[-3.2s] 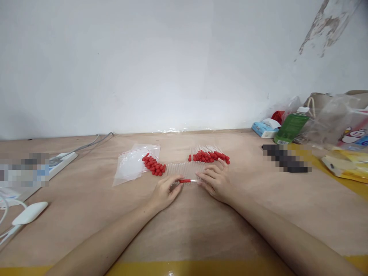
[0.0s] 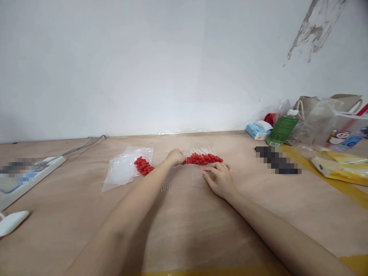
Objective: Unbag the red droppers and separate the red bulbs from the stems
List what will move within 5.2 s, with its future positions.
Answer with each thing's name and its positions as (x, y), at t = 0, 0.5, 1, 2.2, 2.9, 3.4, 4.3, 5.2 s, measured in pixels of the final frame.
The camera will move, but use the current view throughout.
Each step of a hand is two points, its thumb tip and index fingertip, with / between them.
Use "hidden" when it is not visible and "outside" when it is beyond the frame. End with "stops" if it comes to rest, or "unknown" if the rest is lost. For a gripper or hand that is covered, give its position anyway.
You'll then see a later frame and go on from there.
red dropper bulb: hidden (185, 182) (195, 184) (210, 170) (205, 171) stops
clear dropper stem: hidden (178, 177) (184, 183) (164, 170) (162, 179) hidden hidden hidden
red dropper bulb: hidden hidden hidden hidden hidden (196, 158) (186, 187) (190, 193)
clear dropper stem: hidden hidden hidden hidden hidden (194, 151) (179, 187) (181, 193)
right hand: (205, 172)/(205, 172) (193, 185)/(194, 175) (196, 184)/(194, 184) (211, 171)/(209, 169) (209, 171)/(210, 171) (198, 157)/(195, 157) (200, 185)/(192, 187) (196, 192)/(194, 193)

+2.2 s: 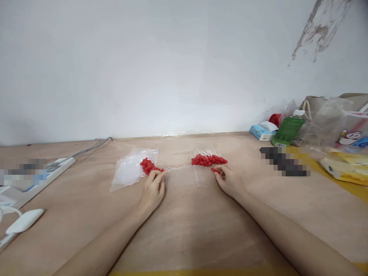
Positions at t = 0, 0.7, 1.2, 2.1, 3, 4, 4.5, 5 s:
clear dropper stem: (170, 170) (168, 179) hidden hidden hidden hidden hidden hidden
red dropper bulb: hidden hidden (201, 158) (192, 187) (195, 192) (213, 174) stops
clear dropper stem: hidden hidden (199, 152) (185, 187) (187, 193) (170, 178) (168, 178) hidden
left hand: (163, 178)/(169, 172) (174, 188)/(173, 176) (170, 191)/(174, 181) (179, 188)/(182, 183) (179, 194)/(180, 194) (173, 190)/(172, 177) (167, 188)/(170, 179) (171, 194)/(178, 190)
right hand: (217, 172)/(214, 170) (214, 172)/(215, 172) (203, 158)/(199, 157) (205, 186)/(197, 187) (202, 192)/(199, 193) (211, 177)/(212, 173) (214, 173)/(213, 168) (201, 157)/(200, 159)

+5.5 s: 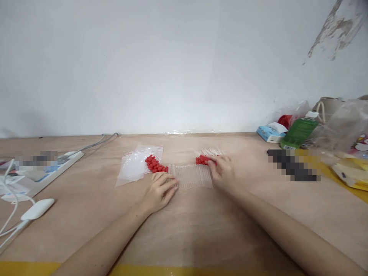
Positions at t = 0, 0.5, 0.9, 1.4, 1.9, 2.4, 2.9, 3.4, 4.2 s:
red dropper bulb: (211, 160) (198, 190) (200, 192) (221, 171) (219, 171) stops
clear dropper stem: (203, 155) (189, 190) (191, 192) (174, 171) (172, 174) (173, 176) hidden hidden hidden
left hand: (174, 187)/(179, 181) (186, 192)/(190, 189) (188, 191)/(190, 192) (167, 176)/(172, 171) (169, 172)/(171, 173) (177, 180)/(176, 174) (175, 182)/(177, 177) (175, 182)/(176, 178) (175, 181)/(178, 175)
right hand: (211, 162)/(205, 157) (204, 193)/(199, 189) (203, 192)/(202, 192) (222, 173)/(218, 169) (221, 171)/(220, 169) (222, 170)/(220, 169) (224, 168)/(223, 169) (228, 165)/(225, 169) (224, 152)/(221, 149)

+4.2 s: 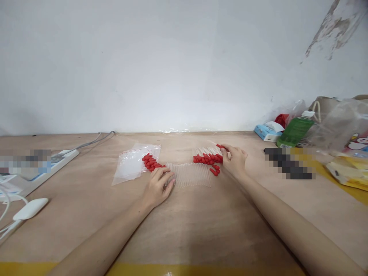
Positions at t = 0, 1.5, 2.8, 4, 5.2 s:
red dropper bulb: (221, 146) (195, 194) (215, 168) hidden hidden
clear dropper stem: (213, 143) (186, 193) (172, 175) hidden hidden
red dropper bulb: hidden hidden hidden (212, 155) (196, 190)
clear dropper stem: hidden hidden hidden (205, 151) (187, 190)
left hand: (172, 180)/(175, 173) (180, 192)/(182, 191) (175, 181)/(175, 175) (169, 184)/(172, 176) (183, 191)/(186, 189)
right hand: (222, 151)/(219, 147) (197, 193)/(197, 195) (214, 167)/(216, 168) (214, 154)/(212, 156) (196, 192)/(194, 188)

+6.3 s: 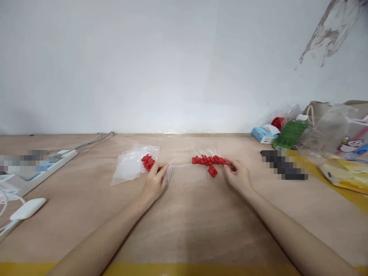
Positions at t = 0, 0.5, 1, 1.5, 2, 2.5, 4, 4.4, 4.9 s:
red dropper bulb: (228, 163) (218, 167) (216, 169) hidden hidden hidden hidden hidden hidden
clear dropper stem: (171, 166) (173, 172) (173, 174) hidden hidden hidden hidden hidden hidden
red dropper bulb: hidden hidden hidden (206, 158) (206, 151) (193, 190) (215, 169) (223, 165) (217, 168)
clear dropper stem: hidden hidden hidden (202, 152) (198, 146) (184, 189) (173, 168) (173, 170) (176, 172)
left hand: (165, 172)/(171, 164) (175, 179)/(177, 175) (174, 186)/(178, 176) (173, 187)/(178, 177) (177, 184)/(177, 170) (182, 190)/(185, 187) (163, 177)/(171, 169) (168, 172)/(172, 170) (175, 177)/(176, 173)
right hand: (225, 165)/(223, 160) (219, 168)/(218, 169) (222, 165)/(220, 165) (203, 157)/(204, 160) (208, 154)/(205, 153) (203, 192)/(195, 191) (217, 171)/(213, 169) (223, 167)/(223, 166) (222, 167)/(220, 167)

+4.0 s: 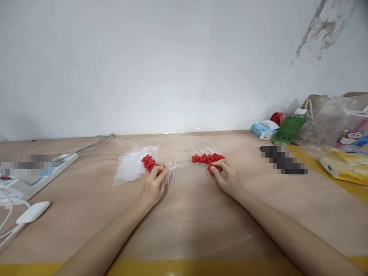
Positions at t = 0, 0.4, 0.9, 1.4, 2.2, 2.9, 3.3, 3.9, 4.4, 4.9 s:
red dropper bulb: (214, 166) (223, 162) (217, 166) hidden hidden hidden hidden hidden hidden hidden
red dropper bulb: hidden hidden hidden (225, 159) (206, 161) (196, 189) (197, 191) (228, 159) (221, 163) (219, 165)
clear dropper stem: hidden hidden hidden hidden (198, 157) (186, 190) (187, 192) (171, 165) (173, 170) (175, 173)
left hand: (163, 176)/(171, 168) (168, 171)/(172, 169) (175, 176)/(176, 172) (174, 182)/(179, 174) (172, 180)/(175, 166) (183, 190)/(185, 189) (182, 191)/(184, 191) (166, 172)/(172, 166) (175, 175)/(176, 169) (176, 181)/(178, 169)
right hand: (216, 168)/(213, 166) (223, 164)/(223, 163) (222, 164)/(220, 165) (221, 159)/(221, 157) (210, 163)/(208, 162) (196, 190)/(195, 189) (200, 192)/(197, 193) (227, 161)/(226, 157) (222, 163)/(223, 164) (222, 162)/(221, 163)

